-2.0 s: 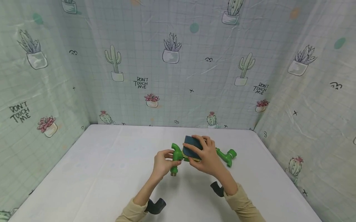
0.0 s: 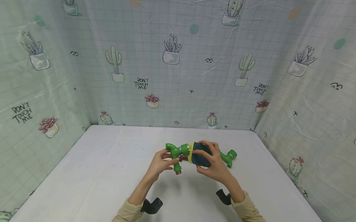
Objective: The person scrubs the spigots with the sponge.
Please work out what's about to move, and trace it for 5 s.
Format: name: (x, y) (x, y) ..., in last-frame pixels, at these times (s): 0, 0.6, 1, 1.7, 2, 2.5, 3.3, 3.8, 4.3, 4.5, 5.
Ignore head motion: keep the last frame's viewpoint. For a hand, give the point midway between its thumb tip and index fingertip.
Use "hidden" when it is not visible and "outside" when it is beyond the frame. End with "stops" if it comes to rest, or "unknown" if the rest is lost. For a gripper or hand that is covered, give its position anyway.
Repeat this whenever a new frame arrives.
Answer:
blue and yellow sponge: (200, 154) (202, 157) (201, 152) (190, 162) (195, 161) (201, 155) (205, 153) (202, 153) (196, 155) (200, 155) (202, 152)
left hand: (176, 155) (174, 148) (177, 153) (174, 152) (175, 155) (175, 154) (169, 148) (175, 153) (181, 155) (180, 155) (178, 152)
right hand: (193, 160) (196, 163) (194, 158) (184, 170) (190, 171) (193, 161) (198, 156) (195, 157) (190, 157) (194, 157) (197, 154)

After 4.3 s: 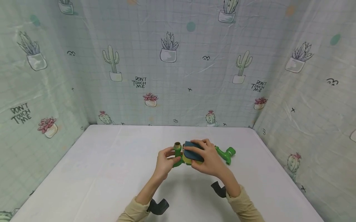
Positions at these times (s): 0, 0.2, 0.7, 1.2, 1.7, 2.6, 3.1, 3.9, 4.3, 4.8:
blue and yellow sponge: (193, 152) (198, 153) (199, 149) (194, 149) (199, 148) (200, 143) (193, 144) (193, 149) (206, 142) (201, 152)
green spigot: (179, 155) (179, 156) (180, 154) (181, 158) (183, 161) (184, 161) (182, 161) (181, 158) (182, 159) (176, 150)
left hand: (179, 153) (178, 153) (176, 149) (185, 159) (186, 164) (186, 164) (185, 163) (183, 156) (180, 157) (173, 148)
right hand: (187, 155) (192, 154) (194, 152) (189, 152) (191, 151) (189, 145) (187, 145) (186, 149) (197, 143) (193, 151)

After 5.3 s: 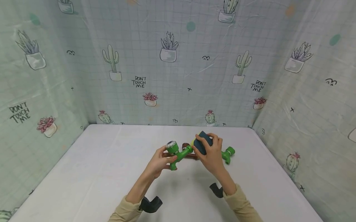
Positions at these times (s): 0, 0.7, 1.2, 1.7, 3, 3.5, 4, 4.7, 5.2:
blue and yellow sponge: (202, 143) (206, 147) (202, 145) (194, 145) (196, 142) (202, 146) (199, 148) (198, 150) (202, 145)
green spigot: (179, 155) (178, 156) (181, 158) (184, 166) (184, 167) (184, 161) (183, 160) (186, 163) (184, 160)
left hand: (175, 152) (175, 153) (178, 153) (186, 166) (183, 162) (182, 158) (183, 158) (184, 161) (182, 159)

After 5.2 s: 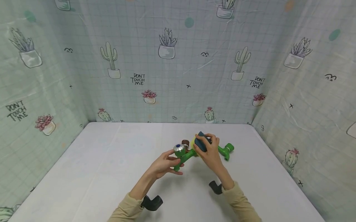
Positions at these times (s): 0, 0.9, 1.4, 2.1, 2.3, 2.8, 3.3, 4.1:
blue and yellow sponge: (201, 142) (202, 144) (218, 147) (221, 150) (220, 151) stops
green spigot: (183, 157) (174, 153) (160, 152) (161, 155) (160, 155) stops
left hand: (181, 156) (171, 154) (155, 151) (157, 154) (155, 154) (152, 153) (151, 146) (186, 147)
right hand: (194, 141) (194, 144) (211, 145) (212, 151) (212, 152) stops

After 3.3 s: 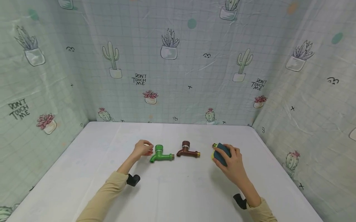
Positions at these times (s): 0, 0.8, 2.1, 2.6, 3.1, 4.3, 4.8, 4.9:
blue and yellow sponge: (221, 154) (220, 154) (221, 155) (220, 153) (204, 149) (191, 161) (191, 158) (194, 156)
brown spigot: (187, 152) (187, 152) (190, 152) (188, 148) (191, 157) (191, 182) (191, 181) (190, 179)
left hand: (152, 147) (187, 147) (188, 151) (189, 148) (190, 150) (185, 160) stops
right hand: (213, 155) (212, 155) (213, 155) (211, 153) (197, 149) (182, 164) (184, 163) (186, 161)

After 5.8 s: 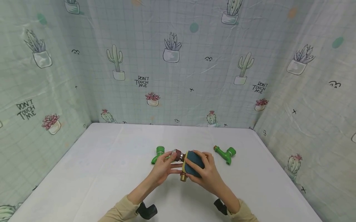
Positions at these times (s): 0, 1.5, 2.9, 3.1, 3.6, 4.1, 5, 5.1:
blue and yellow sponge: (193, 164) (199, 155) (204, 157) (192, 167) (202, 159) (195, 155) stops
right hand: (185, 167) (191, 158) (194, 164) (186, 172) (192, 164) (188, 158) stops

